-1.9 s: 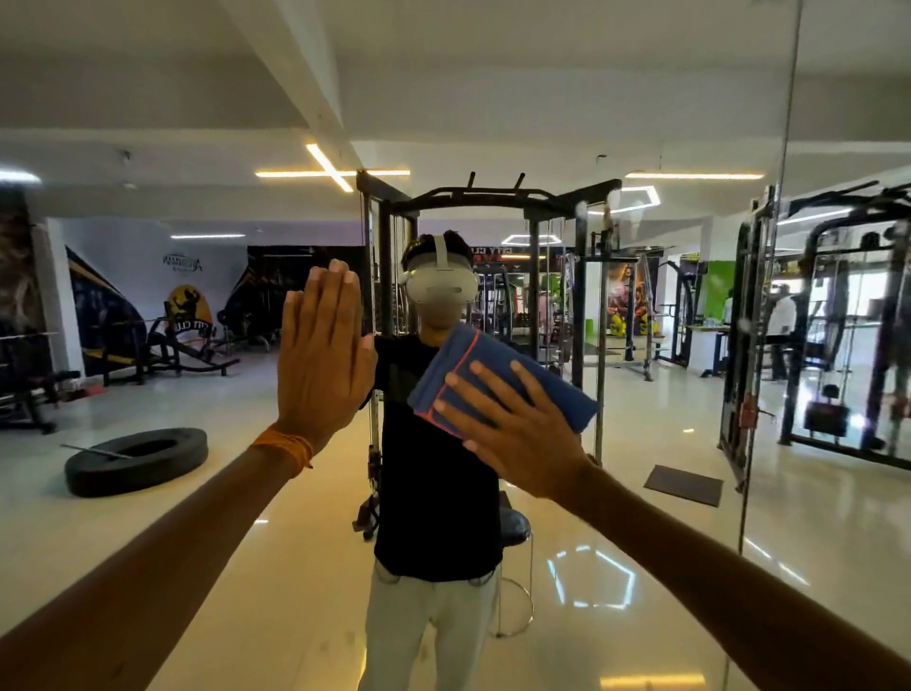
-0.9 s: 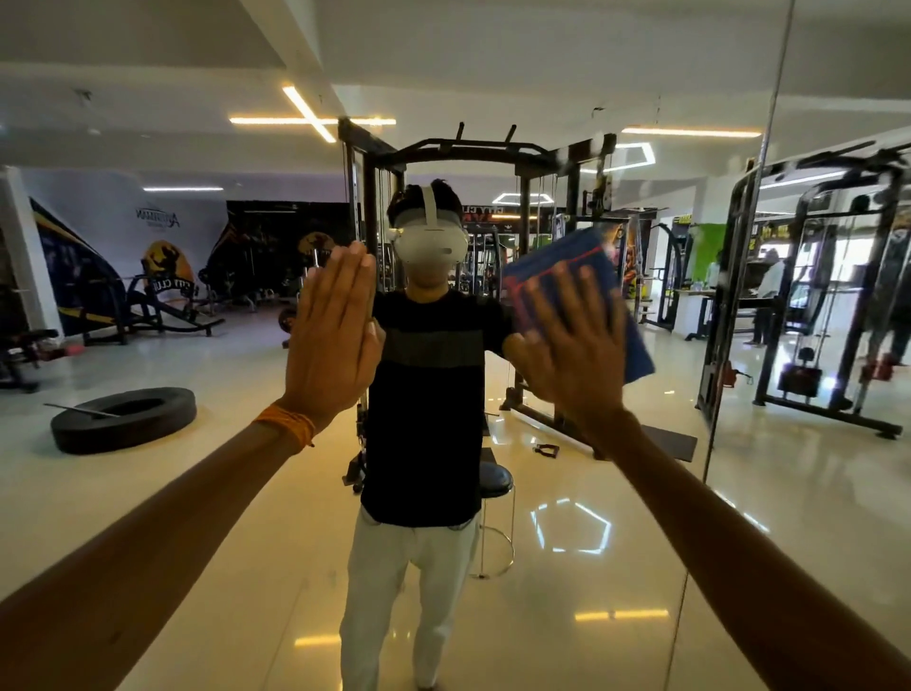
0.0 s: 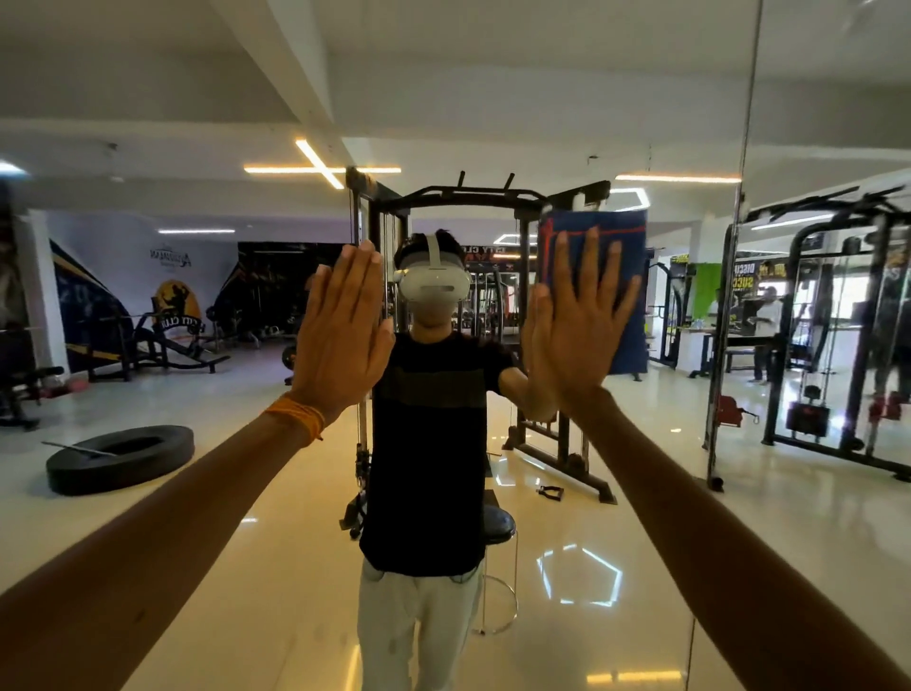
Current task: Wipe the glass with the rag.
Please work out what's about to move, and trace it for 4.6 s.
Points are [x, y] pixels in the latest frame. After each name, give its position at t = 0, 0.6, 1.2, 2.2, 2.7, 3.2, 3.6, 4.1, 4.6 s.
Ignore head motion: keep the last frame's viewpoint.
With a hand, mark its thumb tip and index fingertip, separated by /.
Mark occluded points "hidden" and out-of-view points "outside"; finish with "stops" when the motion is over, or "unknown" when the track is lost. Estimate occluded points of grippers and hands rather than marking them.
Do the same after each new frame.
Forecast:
blue rag with red trim: [592, 292] [492, 201] [601, 66] [471, 33] [547, 86] [671, 134] [650, 187] [717, 201] [685, 306]
left hand: [383, 314]/[368, 254] [374, 184]/[353, 115] [367, 142]/[347, 74] [326, 31]/outside [384, 77]/[369, 13] [436, 160]/[427, 98] [469, 218]/[454, 156] [468, 254]/[455, 194] [445, 293]/[434, 235]
right hand: [547, 280]/[574, 235] [452, 243]/[438, 190] [556, 37]/outside [421, 52]/outside [503, 94]/[513, 29] [643, 130]/[653, 73] [620, 205]/[613, 148] [680, 192]/[697, 138] [640, 297]/[667, 246]

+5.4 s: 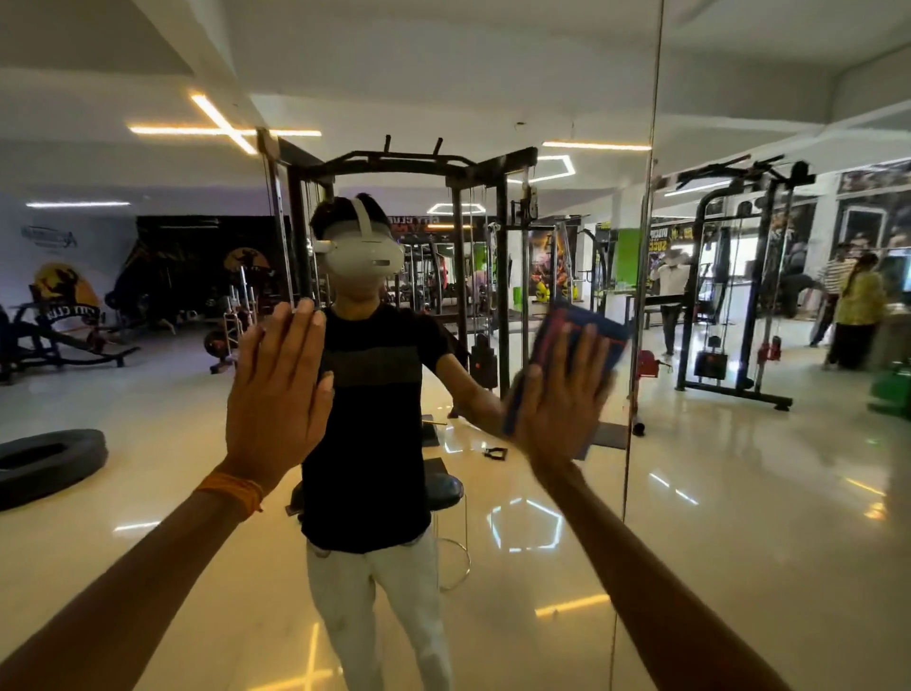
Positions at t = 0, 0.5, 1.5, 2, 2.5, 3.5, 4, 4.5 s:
blue rag with red trim: [567, 379] [494, 323] [489, 220] [558, 155] [618, 143] [685, 188] [692, 218] [631, 193]
left hand: [324, 370]/[307, 312] [245, 306]/[210, 238] [339, 194]/[308, 121] [407, 133]/[378, 60] [447, 166]/[428, 96] [506, 262]/[496, 203] [508, 294]/[494, 238] [451, 215]/[434, 150]
right hand: [547, 360]/[578, 326] [465, 299]/[498, 262] [456, 233]/[453, 175] [528, 168]/[522, 114] [588, 158]/[581, 103] [643, 201]/[653, 142] [654, 214]/[671, 165] [587, 195]/[606, 139]

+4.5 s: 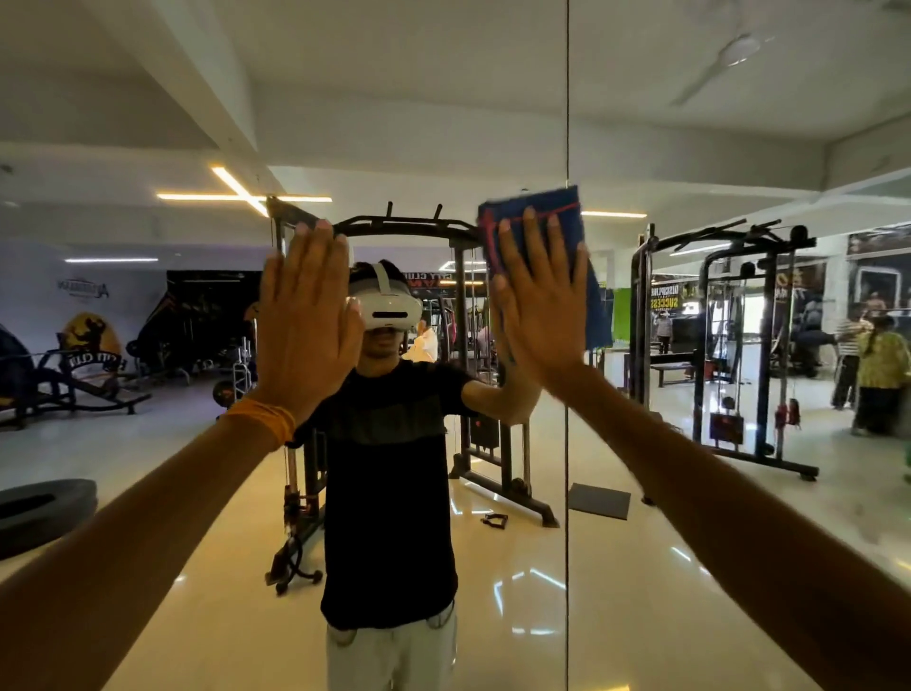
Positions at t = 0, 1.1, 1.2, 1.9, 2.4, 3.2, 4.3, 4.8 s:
blue rag with red trim: [544, 274] [554, 280] [589, 225] [595, 282] [591, 358] [598, 343] outside outside
left hand: [350, 295]/[329, 232] [429, 227]/[403, 163] [436, 227]/[403, 164] [483, 296]/[463, 237] [468, 330]/[454, 272] [435, 407]/[422, 353] outside/[527, 658] outside/[473, 659]
right hand: [499, 275]/[514, 221] [517, 317]/[503, 267] [555, 246]/[546, 196] [556, 315]/[548, 261] [555, 395]/[537, 348] [557, 369]/[563, 314] outside [554, 659]/[512, 671]

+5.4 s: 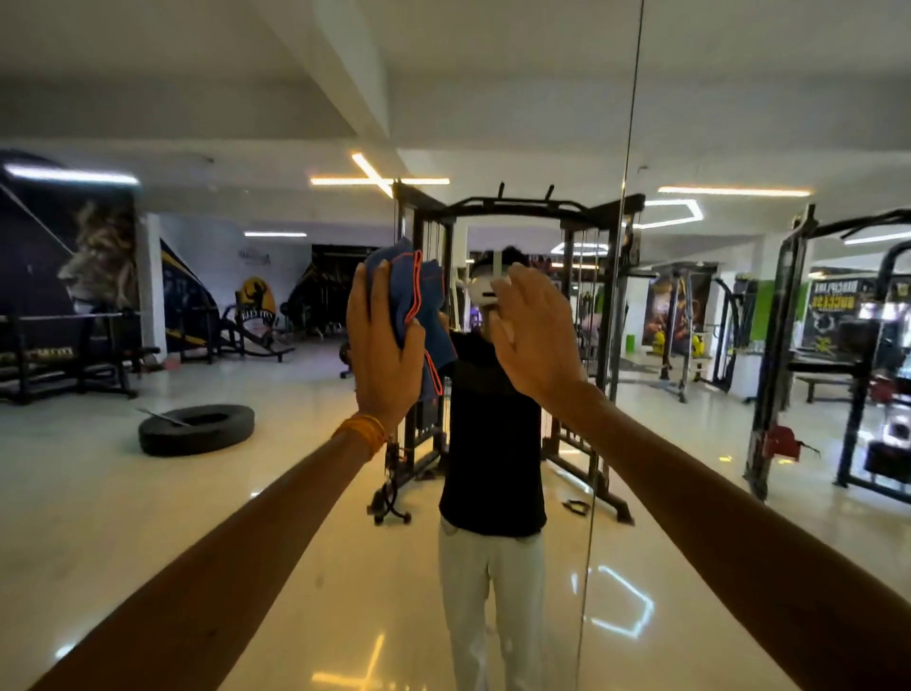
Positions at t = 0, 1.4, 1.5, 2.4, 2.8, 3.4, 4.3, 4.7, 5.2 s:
blue rag with red trim: [399, 325] [532, 259] [535, 251] [582, 228] [618, 226] [662, 298] [738, 318] [745, 320] [712, 264]
left hand: [413, 316]/[375, 271] [564, 276]/[563, 213] [565, 260]/[562, 202] [621, 221]/[595, 169] [659, 222]/[636, 170] [693, 313]/[702, 257] [768, 331]/[756, 279] [776, 329]/[769, 276] [748, 258]/[724, 210]
right hand: [493, 316]/[495, 288] [650, 289]/[651, 248] [656, 291]/[655, 251] [816, 273]/[843, 236] [814, 293]/[836, 251] [814, 292]/[838, 248] [881, 297]/[877, 250] [872, 296]/[871, 250] [852, 298]/[870, 249]

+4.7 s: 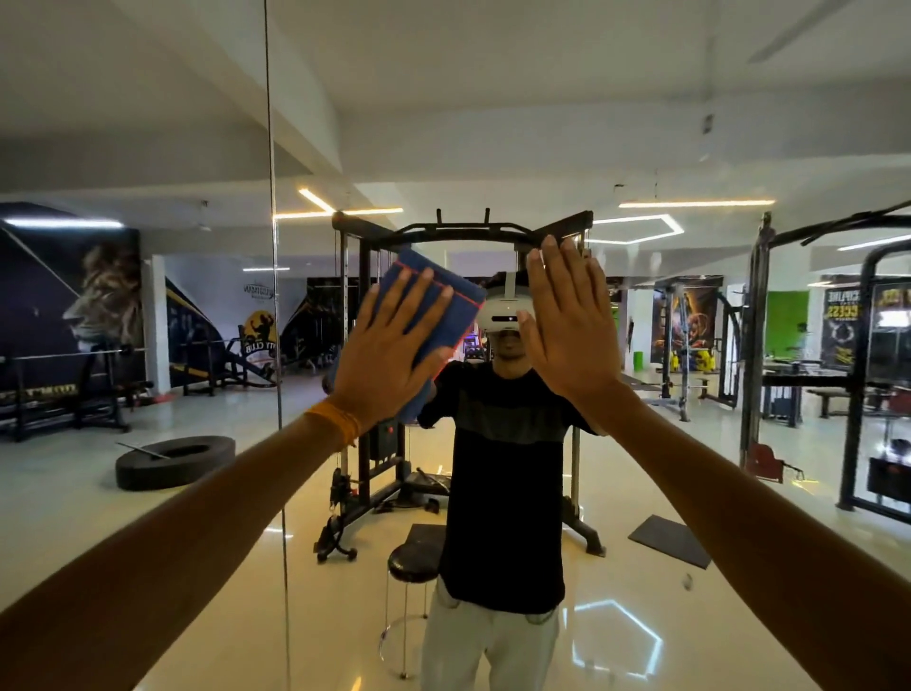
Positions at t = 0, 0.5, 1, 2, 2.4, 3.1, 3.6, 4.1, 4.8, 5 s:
blue rag with red trim: [407, 335] [365, 276] [386, 254] [401, 356] [271, 319] [167, 206] [261, 196] [401, 274] [425, 255] [447, 260]
left hand: [443, 344]/[434, 286] [399, 267]/[372, 216] [424, 240]/[394, 190] [442, 367]/[435, 311] [301, 314]/[274, 264] [185, 176]/[146, 148] [303, 190]/[286, 134] [443, 278]/[431, 218] [467, 247]/[449, 194] [487, 265]/[473, 208]
right hand: [524, 302]/[541, 252] [524, 306]/[542, 251] [537, 299]/[552, 245] [504, 319]/[515, 264] [423, 300]/[431, 248] [420, 297]/[430, 249] [471, 265]/[491, 226] [570, 276]/[577, 219] [616, 292]/[630, 231] [620, 297]/[640, 234]

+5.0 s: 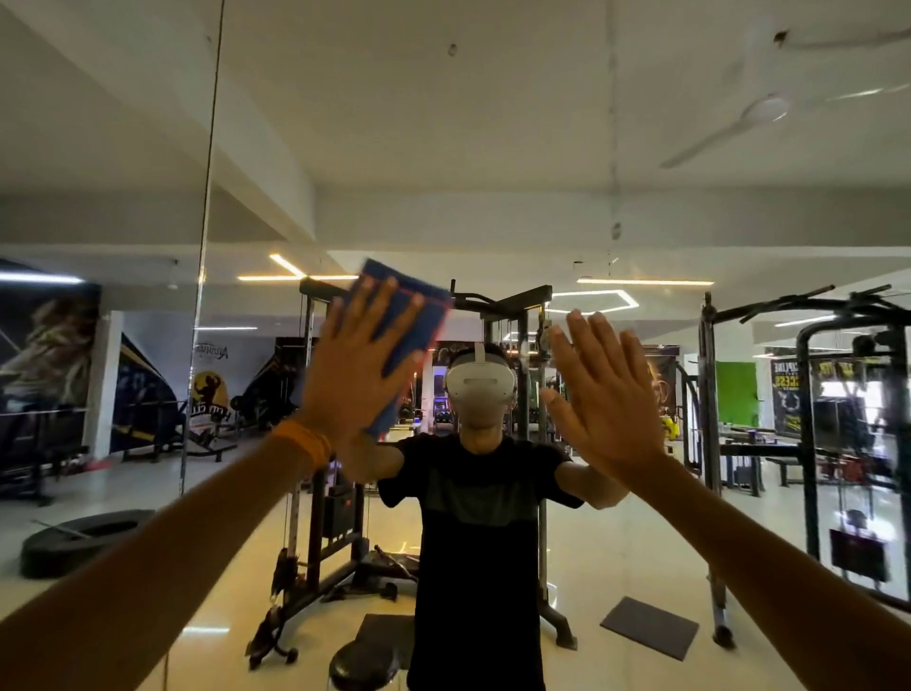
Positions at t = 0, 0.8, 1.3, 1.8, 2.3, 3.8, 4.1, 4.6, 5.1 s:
blue rag with red trim: [374, 345] [441, 354] [464, 272] [485, 279] [534, 367] [557, 482] [529, 365] [490, 378] [422, 274]
left hand: [414, 351]/[403, 296] [483, 368]/[477, 307] [499, 264]/[476, 210] [530, 276]/[510, 222] [578, 384]/[579, 325] [599, 490]/[597, 434] [570, 353]/[539, 303] [534, 379]/[516, 322] [461, 262]/[430, 212]
right hand: [545, 386]/[562, 325] [652, 378]/[675, 321] [654, 378]/[681, 320] [653, 378]/[677, 323] [659, 377]/[678, 323] [683, 463]/[685, 409] [644, 401]/[645, 344] [601, 348]/[608, 295] [568, 300]/[569, 244]

